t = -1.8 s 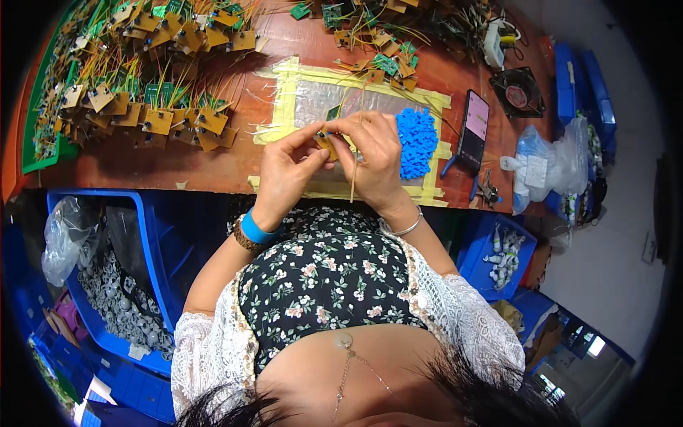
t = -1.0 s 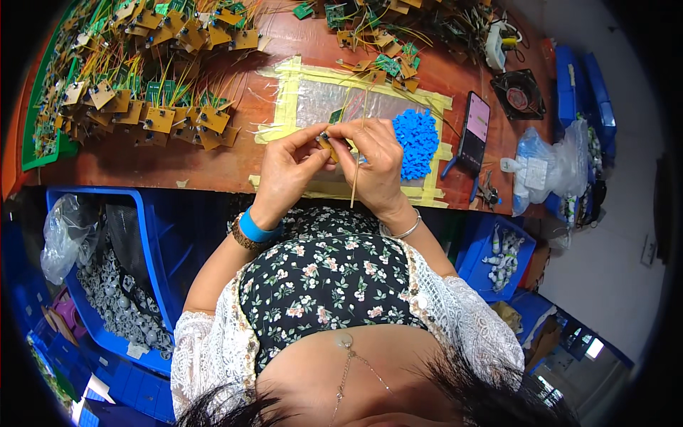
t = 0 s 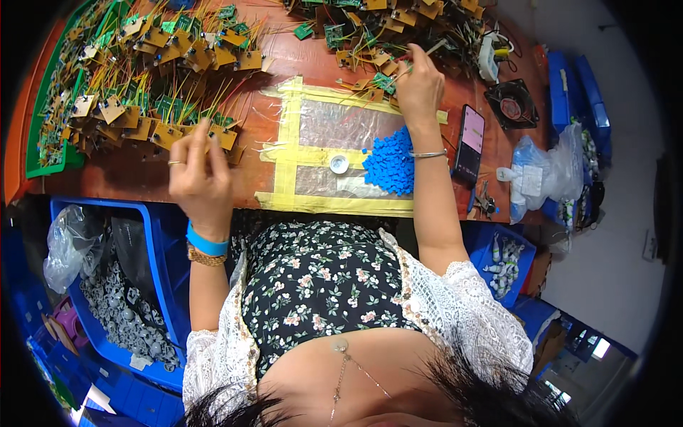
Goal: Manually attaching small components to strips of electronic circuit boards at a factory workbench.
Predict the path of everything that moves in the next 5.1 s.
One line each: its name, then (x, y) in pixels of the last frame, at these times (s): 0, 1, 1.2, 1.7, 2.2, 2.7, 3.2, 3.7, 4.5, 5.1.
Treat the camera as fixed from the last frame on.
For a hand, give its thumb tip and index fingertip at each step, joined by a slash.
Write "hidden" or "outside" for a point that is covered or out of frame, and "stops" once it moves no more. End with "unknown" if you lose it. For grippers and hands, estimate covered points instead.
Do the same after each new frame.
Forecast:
thin wooden stick: (419, 60) (353, 109) (353, 114) (374, 125) (384, 195) (391, 189) (381, 188) (424, 181) (363, 183) (358, 192)
tan wired circuit board: hidden hidden hidden (275, 132) (297, 151) (311, 156) (324, 158) (319, 155) (331, 167) (331, 167)
left hand: (214, 138)/(208, 117) (335, 82)/(326, 74) (331, 85)/(322, 79) (276, 129)/(272, 111) (290, 148)/(290, 130) (309, 165)/(304, 141) (322, 169)/(316, 143) (319, 166)/(313, 140) (331, 174)/(330, 149) (332, 173)/(331, 148)
right hand: (404, 60)/(414, 50) (351, 95)/(356, 67) (351, 95)/(358, 70) (358, 114)/(356, 93) (371, 167)/(352, 175) (382, 167)/(359, 174) (363, 166)/(342, 169) (402, 152)/(389, 148) (342, 163)/(343, 157) (345, 162)/(347, 155)

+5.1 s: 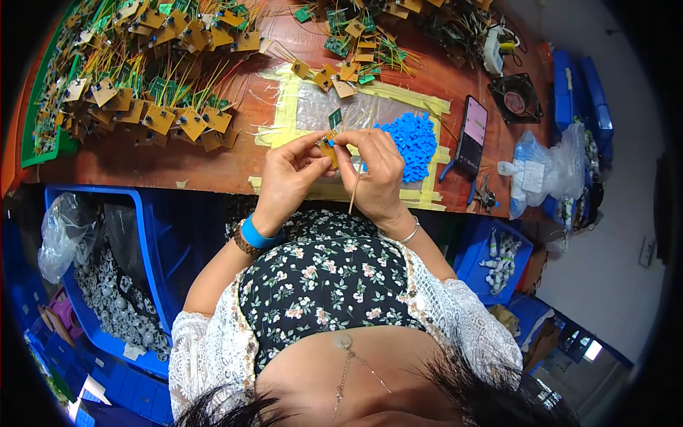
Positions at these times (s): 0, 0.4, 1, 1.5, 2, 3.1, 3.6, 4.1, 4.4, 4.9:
thin wooden stick: (356, 179) (356, 181) (371, 132) (354, 113) (337, 95) (386, 176) (387, 174) (367, 177) (359, 172) (385, 163)
tan wired circuit board: (329, 153) (330, 153) (258, 128) (215, 118) stops
tan wired circuit board: hidden hidden hidden hidden hidden (290, 123) (312, 137) (310, 139) (310, 137) (312, 133)
tan wired circuit board: hidden hidden hidden hidden (292, 79) (328, 87) stops
left hand: (329, 159)/(330, 133) (331, 158)/(332, 134) (244, 126)/(247, 108) (179, 120)/(177, 111) (179, 121)/(167, 107) (287, 123)/(284, 104) (309, 146)/(304, 121) (311, 149)/(307, 123) (311, 147)/(304, 120) (310, 144)/(303, 117)
right hand: (344, 147)/(345, 140) (341, 148)/(343, 140) (343, 103)/(349, 94) (269, 98)/(268, 74) (323, 65)/(315, 62) (374, 151)/(354, 159) (385, 150)/(349, 159) (346, 151)/(331, 154) (341, 158)/(334, 156) (383, 130)/(382, 122)

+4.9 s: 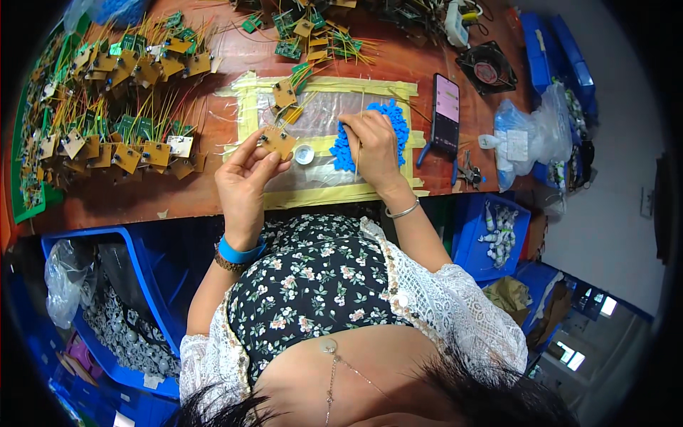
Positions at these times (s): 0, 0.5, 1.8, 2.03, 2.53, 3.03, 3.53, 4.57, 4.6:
thin wooden stick: (357, 158) (352, 168) (316, 176) (316, 176) (307, 151) (299, 128) (292, 106) (358, 167) (356, 167)
tan wired circuit board: (277, 142) (290, 145) (289, 157) (289, 157) (265, 154) (133, 154) (131, 160) stops
tan wired circuit board: (284, 94) (284, 94) (284, 94) (284, 94) (290, 92) (295, 91) (276, 78) (255, 143) (256, 143)
small blue plastic cap: hidden (307, 135) (282, 147) (282, 148) hidden hidden hidden hidden hidden
left hand: (276, 154)/(266, 128) (283, 155)/(278, 130) (281, 151)/(287, 135) (279, 151)/(288, 137) (248, 149)/(252, 137) (123, 153)/(118, 144) (269, 101)/(258, 82) (247, 141)/(247, 125) (248, 141)/(248, 125)
right hand: (350, 126)/(348, 118) (320, 134)/(321, 127) (298, 149)/(296, 141) (297, 149)/(295, 142) (293, 113)/(281, 87) (295, 95)/(287, 75) (286, 88)/(276, 52) (338, 146)/(324, 157) (335, 147)/(323, 157)

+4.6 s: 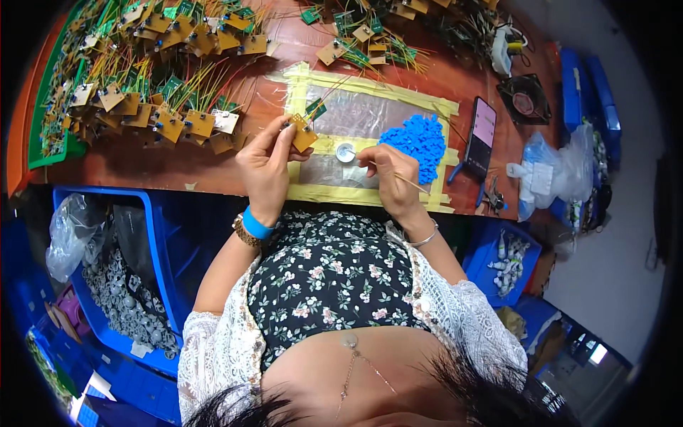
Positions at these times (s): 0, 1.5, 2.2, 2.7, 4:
thin wooden stick: (395, 174) (419, 149) (388, 182) (367, 183) (366, 182)
tan wired circuit board: (301, 133) (329, 143) (338, 145) (338, 151) (338, 158)
small blue plastic cap: hidden hidden (349, 142) (336, 143) (332, 145)
left hand: (293, 129)/(295, 114) (323, 151)/(319, 127) (333, 154)/(334, 128) (335, 154)/(337, 130) (330, 148)/(339, 137)
right hand: (380, 151)/(363, 159) (415, 120)/(417, 115) (368, 142)/(370, 134) (350, 146)/(351, 137) (346, 149)/(348, 136)

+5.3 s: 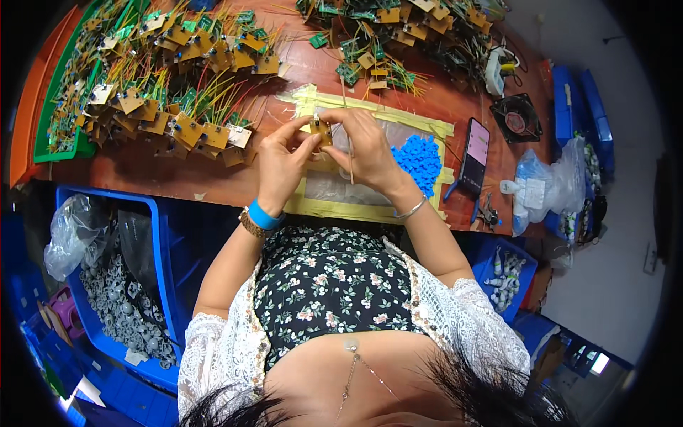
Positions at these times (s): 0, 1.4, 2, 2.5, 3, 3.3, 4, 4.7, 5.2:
thin wooden stick: (350, 158) (386, 182) (414, 151) (402, 172) (374, 195) (373, 196) (373, 196) (398, 107) (376, 90)
tan wired circuit board: (321, 130) (341, 160) (335, 157) (339, 159) (348, 168) (346, 168) (347, 170) (247, 127) (177, 117)
left hand: (318, 136)/(313, 117) (336, 166)/(334, 145) (331, 163)/(328, 143) (333, 166)/(333, 145) (346, 168)/(347, 149) (343, 169)/(345, 149) (344, 171)/(347, 150) (232, 124)/(233, 108) (166, 119)/(156, 110)
right hand: (330, 143)/(331, 113) (392, 162)/(359, 168) (404, 148)/(403, 144) (384, 148)/(387, 139) (355, 159)/(356, 149) (357, 162)/(356, 150) (357, 162)/(357, 148) (377, 90)/(381, 76) (360, 83)/(378, 61)

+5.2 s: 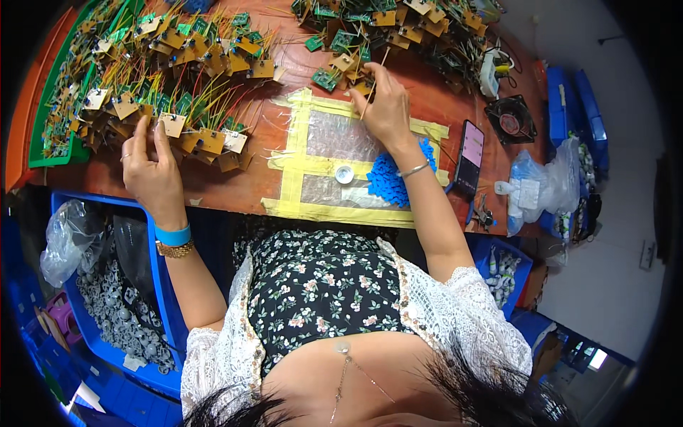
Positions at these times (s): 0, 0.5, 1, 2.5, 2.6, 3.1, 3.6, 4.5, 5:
thin wooden stick: (371, 94) (362, 33) (356, 150) (385, 197) (384, 203) (398, 184) (400, 179) (361, 208) (369, 187)
tan wired circuit board: hidden hidden (315, 134) (338, 166) (338, 166) (332, 162) (333, 162) (340, 167) (342, 173)
left hand: (160, 126)/(150, 116) (263, 138)/(261, 119) (311, 133)/(311, 113) (335, 176)/(333, 150) (335, 176)/(333, 150) (330, 172)/(326, 147) (330, 171)/(327, 147) (341, 174)/(341, 153) (340, 173)/(343, 154)
right hand: (355, 88)/(373, 65) (370, 36)/(378, 32) (341, 152)/(342, 149) (379, 175)/(353, 176) (365, 180)/(350, 179) (391, 156)/(391, 149) (392, 155)/(392, 144) (351, 171)/(351, 163) (352, 168)/(355, 158)

